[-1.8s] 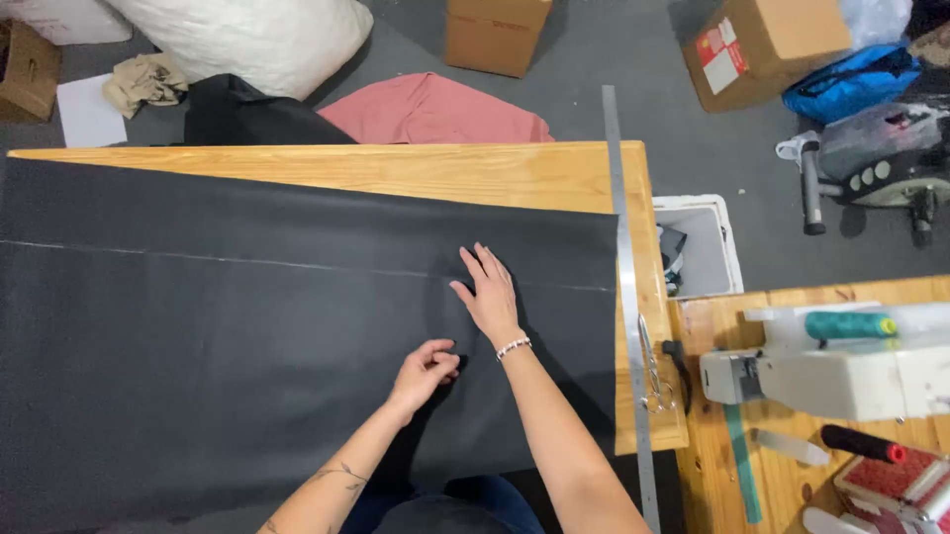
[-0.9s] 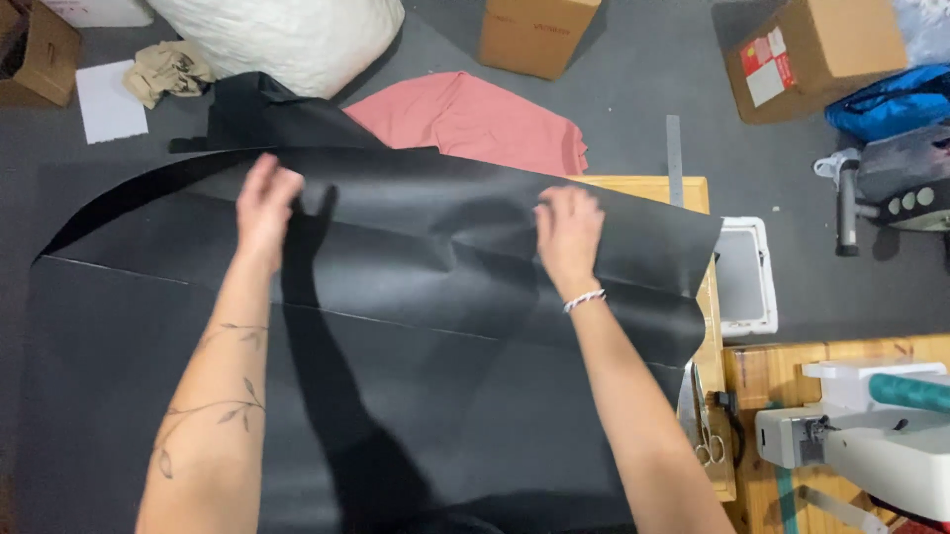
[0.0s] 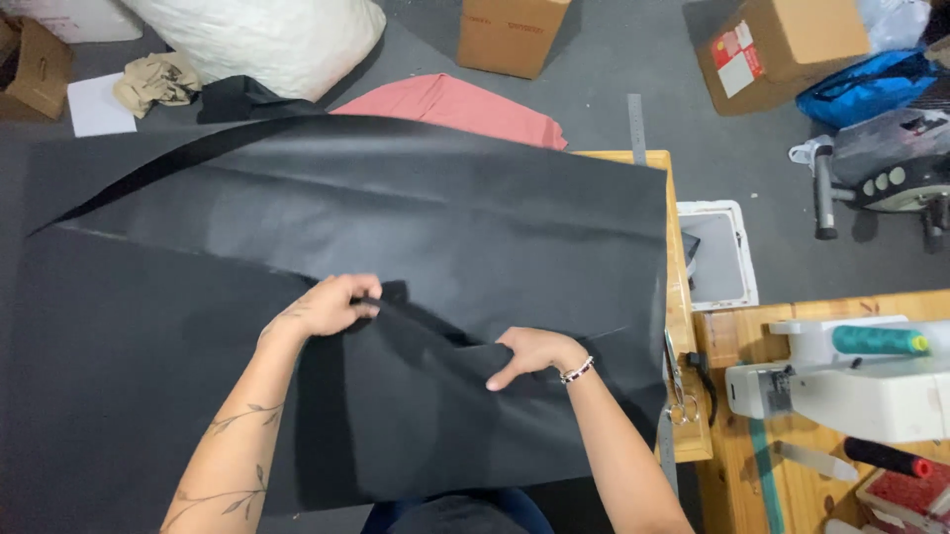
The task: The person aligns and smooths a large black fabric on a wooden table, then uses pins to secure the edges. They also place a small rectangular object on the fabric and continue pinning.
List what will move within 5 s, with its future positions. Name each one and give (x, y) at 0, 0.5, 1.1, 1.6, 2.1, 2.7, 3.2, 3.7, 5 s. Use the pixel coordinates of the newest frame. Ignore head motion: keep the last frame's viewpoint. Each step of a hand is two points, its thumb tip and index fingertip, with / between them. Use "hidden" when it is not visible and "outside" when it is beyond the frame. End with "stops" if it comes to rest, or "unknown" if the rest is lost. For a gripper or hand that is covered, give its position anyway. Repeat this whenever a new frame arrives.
cut black fabric panel: (334, 389) (269, 377) (354, 305) (333, 318) (344, 320) (367, 334) (358, 321) (297, 328) (431, 227)
left hand: (373, 313)/(374, 310) (462, 238)/(462, 233) (360, 372)/(329, 355) (398, 431)/(380, 454) (467, 390)/(435, 375) outside/(516, 495) (321, 448)/(264, 496) (242, 490)/(209, 491) (209, 350)/(208, 326)
right hand: (483, 398)/(488, 366) (449, 354)/(452, 287) (556, 254)/(566, 245) (599, 290)/(595, 283) (640, 308)/(618, 301) (638, 344)/(635, 338) (646, 249)/(644, 246) (498, 185)/(507, 191) (625, 335)/(631, 329)

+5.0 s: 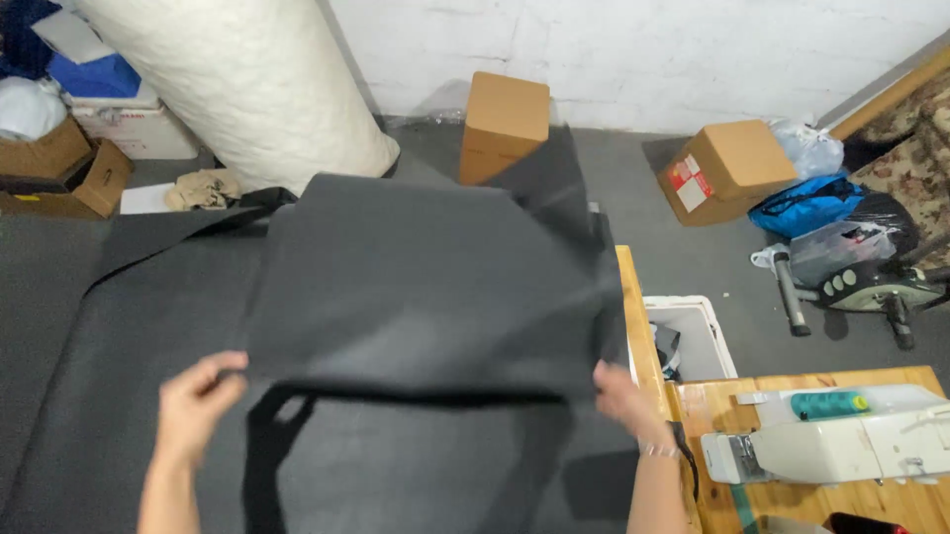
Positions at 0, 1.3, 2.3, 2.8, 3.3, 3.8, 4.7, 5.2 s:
cut black fabric panel: (430, 289) (336, 389) (365, 353) (355, 376) (362, 375) (346, 379) (357, 375) (364, 388)
left hand: (235, 384)/(238, 363) (262, 506)/(248, 521) (201, 438)/(188, 448) (195, 453)/(186, 463) (171, 463)/(153, 459) (144, 467)/(133, 462) (169, 418)/(154, 421) (164, 429)/(142, 428)
right hand: (597, 389)/(603, 386) (523, 334)/(510, 336) (594, 464)/(582, 471) (562, 358)/(586, 351) (564, 466)/(592, 444) (538, 463)/(574, 444) (548, 461)/(572, 453) (558, 465)/(568, 462)

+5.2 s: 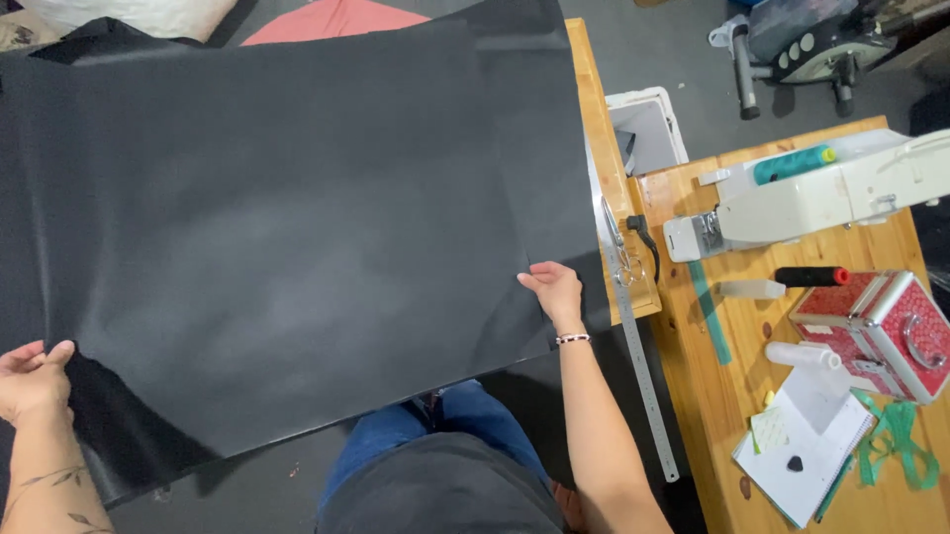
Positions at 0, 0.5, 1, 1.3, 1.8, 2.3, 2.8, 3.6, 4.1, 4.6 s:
cut black fabric panel: (289, 245) (291, 248) (282, 234) (300, 235) (283, 242) (322, 246) (316, 242) (305, 243) stops
left hand: (68, 336)/(37, 341) (69, 330)/(39, 333) (340, 322)/(319, 294) (391, 323)/(372, 295) (396, 288)/(376, 275) (439, 32)/(433, 16) (446, 23)/(449, 26) (421, 29)/(424, 26) stops
right hand: (519, 278)/(529, 274) (518, 281)/(526, 274) (521, 277)/(530, 271) (523, 284)/(530, 272) (527, 293)/(537, 284) (539, 321)/(542, 322) (542, 338)/(545, 336) (550, 340)/(551, 336) stops

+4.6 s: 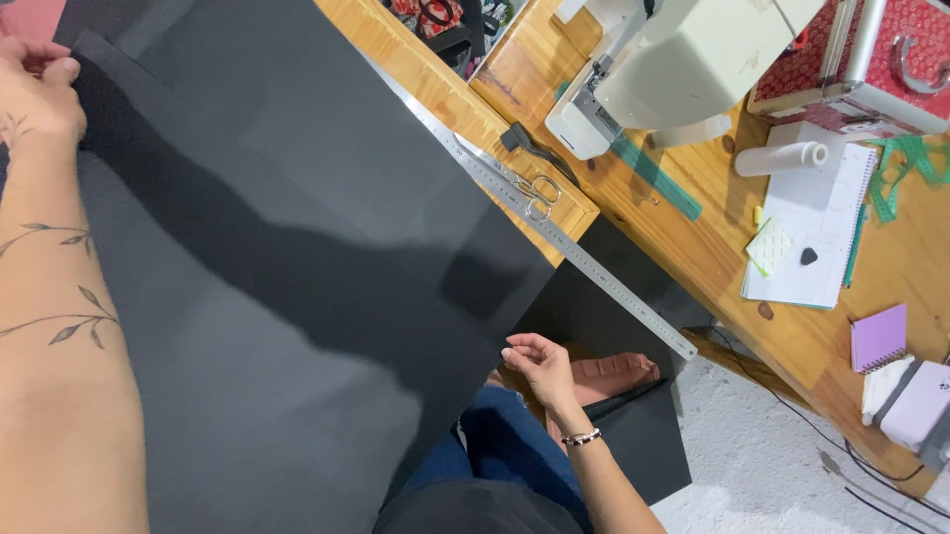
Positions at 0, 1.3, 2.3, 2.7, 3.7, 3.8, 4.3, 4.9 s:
cut black fabric panel: (223, 356) (198, 364) (184, 348) (189, 377) stops
left hand: (67, 62)/(66, 52) (49, 54)/(65, 54) (126, 92)/(73, 69) (416, 339)/(399, 314) (429, 324)/(410, 308) (431, 325)/(411, 308) (430, 327)/(411, 313) (427, 328)/(399, 308)
right hand: (505, 354)/(505, 344) (498, 348)/(501, 340) (499, 352)/(476, 320) (503, 356)/(480, 324) (646, 197)/(658, 189) (644, 191)/(655, 185) (680, 190)/(679, 196) (450, 240)/(441, 235)

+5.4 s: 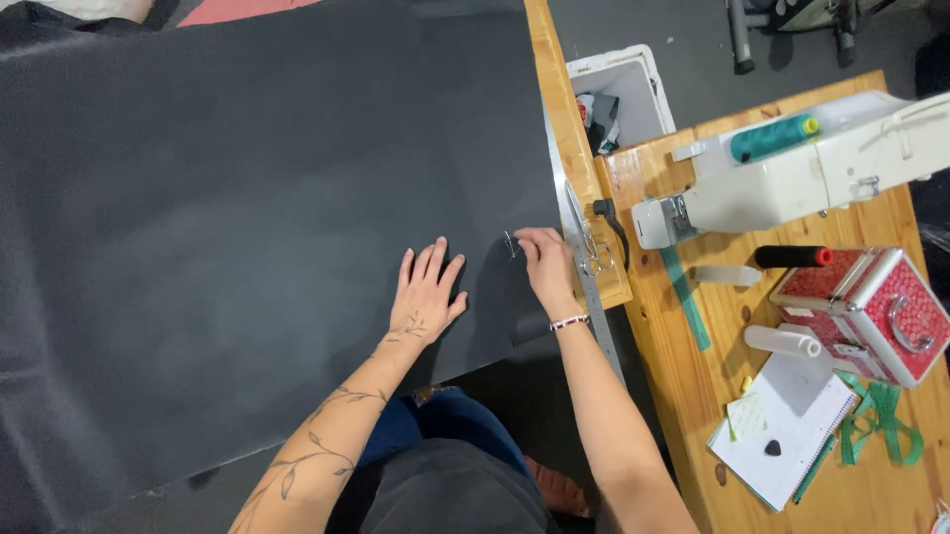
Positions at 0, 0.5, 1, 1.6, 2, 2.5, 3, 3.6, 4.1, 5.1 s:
left hand: (464, 293)/(461, 258) (463, 291)/(461, 256) (470, 293)/(464, 259) (478, 292)/(472, 254) (479, 292)/(472, 253) (479, 291)/(465, 254) (463, 268)/(457, 250) (461, 270)/(457, 253) (468, 276)/(464, 250) (465, 279)/(458, 253)
right hand: (520, 239)/(517, 234) (486, 245)/(482, 246) (489, 251)/(485, 250) (492, 251)/(488, 250) (490, 251)/(486, 249) (481, 254)/(479, 253) (475, 253)/(474, 253) (468, 259)/(473, 238) (493, 238)/(492, 231) (478, 250)/(485, 245)

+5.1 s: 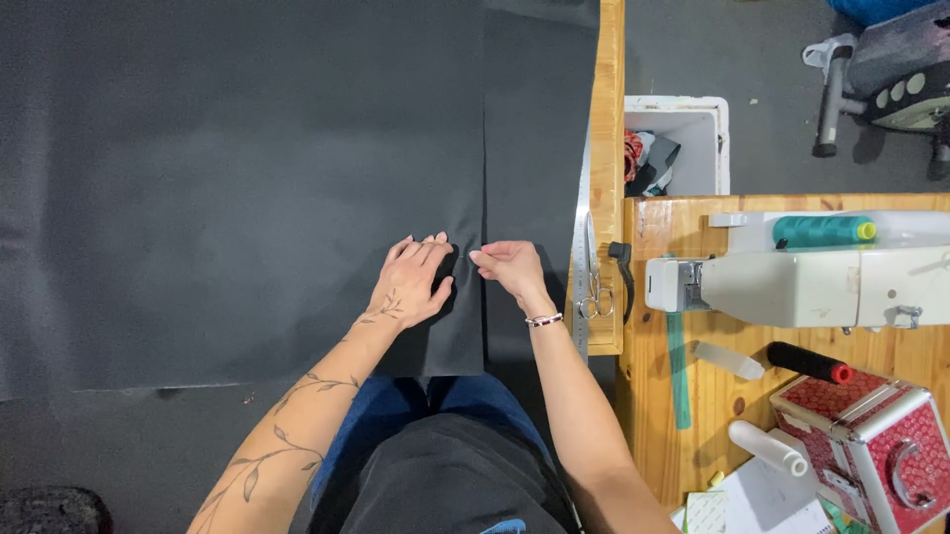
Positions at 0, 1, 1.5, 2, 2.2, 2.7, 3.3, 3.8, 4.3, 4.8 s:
sewing pin: hidden hidden hidden (468, 246) (471, 233) (480, 115) stops
left hand: (450, 280)/(451, 251) (444, 247)/(456, 235) (445, 240)/(468, 182) (465, 185)/(464, 156) (464, 153)/(460, 145) (462, 149)/(465, 111) (462, 148)/(465, 111) (457, 147)/(462, 108) stops
right hand: (473, 255)/(483, 252) (518, 262)/(526, 265) (534, 246)/(536, 246) (469, 247)/(469, 249) (474, 233)/(472, 234) (490, 120)/(487, 115) (488, 122)/(485, 116) stops

